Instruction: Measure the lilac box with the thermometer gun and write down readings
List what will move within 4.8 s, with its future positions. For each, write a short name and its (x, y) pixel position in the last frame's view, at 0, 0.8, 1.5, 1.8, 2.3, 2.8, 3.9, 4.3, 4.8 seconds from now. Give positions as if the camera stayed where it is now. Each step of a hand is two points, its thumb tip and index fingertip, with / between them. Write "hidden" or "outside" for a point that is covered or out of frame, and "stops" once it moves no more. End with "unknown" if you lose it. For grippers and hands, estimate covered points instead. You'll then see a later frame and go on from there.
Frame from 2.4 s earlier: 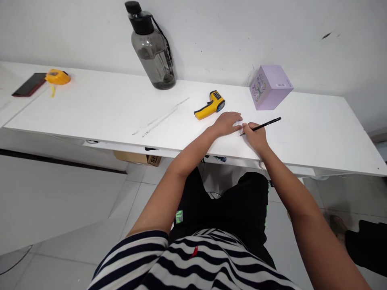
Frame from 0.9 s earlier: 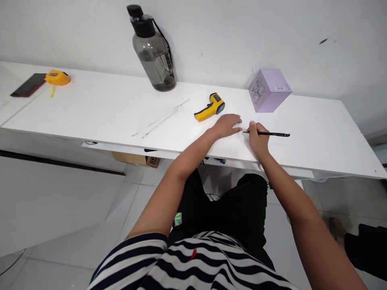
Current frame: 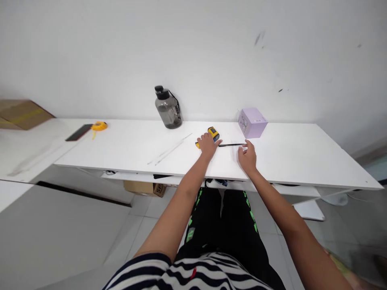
lilac box: (252, 122) (253, 121) (254, 114) (244, 123) (251, 123) (248, 125) stops
yellow thermometer gun: (211, 135) (212, 136) (214, 134) (214, 128) (224, 122) (234, 132) stops
left hand: (220, 139)/(210, 134) (218, 139)/(210, 134) (210, 142)/(210, 134) (211, 135)/(212, 129) (225, 130)/(222, 128) (231, 140)/(231, 132) stops
right hand: (239, 147)/(244, 139) (246, 132)/(268, 122) (266, 124)/(256, 123) (258, 125)/(254, 123) (260, 128)/(271, 124) (252, 130)/(267, 122) stops

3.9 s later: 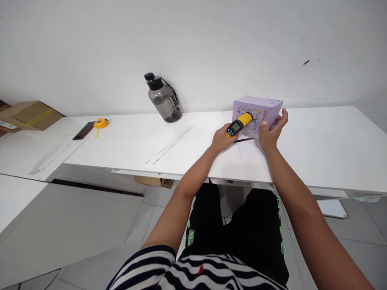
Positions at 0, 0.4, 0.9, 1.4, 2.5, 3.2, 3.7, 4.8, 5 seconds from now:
lilac box: (258, 115) (258, 115) (258, 116) (258, 116) (267, 111) (281, 108) stops
yellow thermometer gun: (239, 125) (239, 125) (239, 126) (239, 126) (222, 122) (215, 124) (209, 129) stops
black pen: (243, 139) (243, 139) (243, 139) (243, 139) (243, 139) (243, 139) (243, 139) (268, 142) (266, 137)
white sheet of paper: (243, 150) (243, 150) (243, 150) (243, 150) (243, 150) (243, 150) (243, 150) (245, 160) (244, 161)
left hand: (237, 135)/(235, 126) (237, 136)/(236, 126) (237, 135)/(237, 125) (237, 135)/(236, 127) (224, 128)/(220, 125) (222, 129)/(213, 126) (228, 127)/(227, 122) (249, 158)/(248, 137) (248, 158)/(245, 134)
right hand: (261, 122)/(281, 108) (261, 124)/(282, 110) (261, 124)/(282, 110) (262, 124)/(282, 111) (262, 119)/(288, 104) (268, 121)/(302, 109) (245, 136)/(243, 127) (255, 132)/(255, 134) (249, 133)/(251, 142)

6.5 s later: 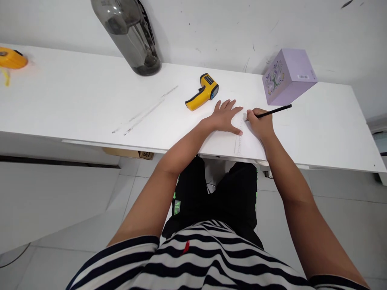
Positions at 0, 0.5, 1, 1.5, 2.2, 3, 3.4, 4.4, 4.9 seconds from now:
lilac box: (288, 77) (288, 77) (288, 77) (288, 77) (288, 77) (288, 77) (287, 74) (270, 80) (261, 83)
yellow thermometer gun: (204, 91) (204, 91) (204, 91) (204, 91) (204, 91) (204, 91) (206, 87) (242, 84) (243, 84)
black pen: (268, 113) (272, 112) (269, 113) (269, 112) (247, 105) stops
left hand: (243, 136)/(244, 109) (243, 136)/(244, 109) (243, 136)/(244, 109) (243, 136)/(244, 110) (239, 113)/(237, 103) (228, 98)/(228, 89) (209, 100)/(204, 90) (236, 102)/(234, 97) (237, 103)/(237, 97)
right hand: (246, 110)/(250, 121) (249, 110)/(251, 120) (248, 109)/(252, 120) (247, 109)/(252, 121) (252, 106)/(256, 97) (284, 89)/(327, 71) (273, 82)/(306, 82) unknown

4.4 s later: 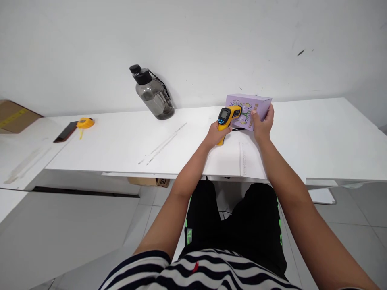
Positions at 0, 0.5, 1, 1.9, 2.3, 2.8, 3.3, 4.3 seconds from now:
lilac box: (259, 106) (251, 110) stops

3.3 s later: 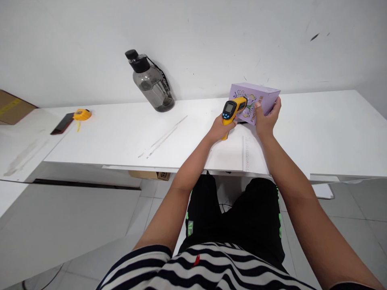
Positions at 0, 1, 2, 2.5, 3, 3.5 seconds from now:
lilac box: (255, 102) (256, 101) (266, 94) (271, 98) stops
yellow thermometer gun: (233, 110) (230, 109) (217, 115) (218, 115) (213, 118) (213, 118)
left hand: (236, 122)/(236, 116) (234, 120)/(232, 115) (225, 123)/(215, 114) (225, 123)/(215, 114) (227, 122)/(227, 110) (231, 126)/(229, 111)
right hand: (255, 105)/(274, 93) (265, 98)/(270, 95) (273, 98)/(275, 102) (282, 100)/(302, 93) (245, 118)/(245, 116) (250, 120)/(254, 112)

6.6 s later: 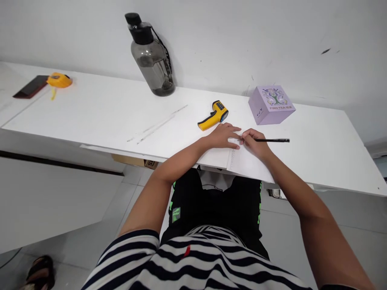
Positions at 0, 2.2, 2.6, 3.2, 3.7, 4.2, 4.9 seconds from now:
black pen: (265, 140) hidden (257, 130) stops
left hand: (239, 148)/(242, 142) (237, 145)/(235, 135) stops

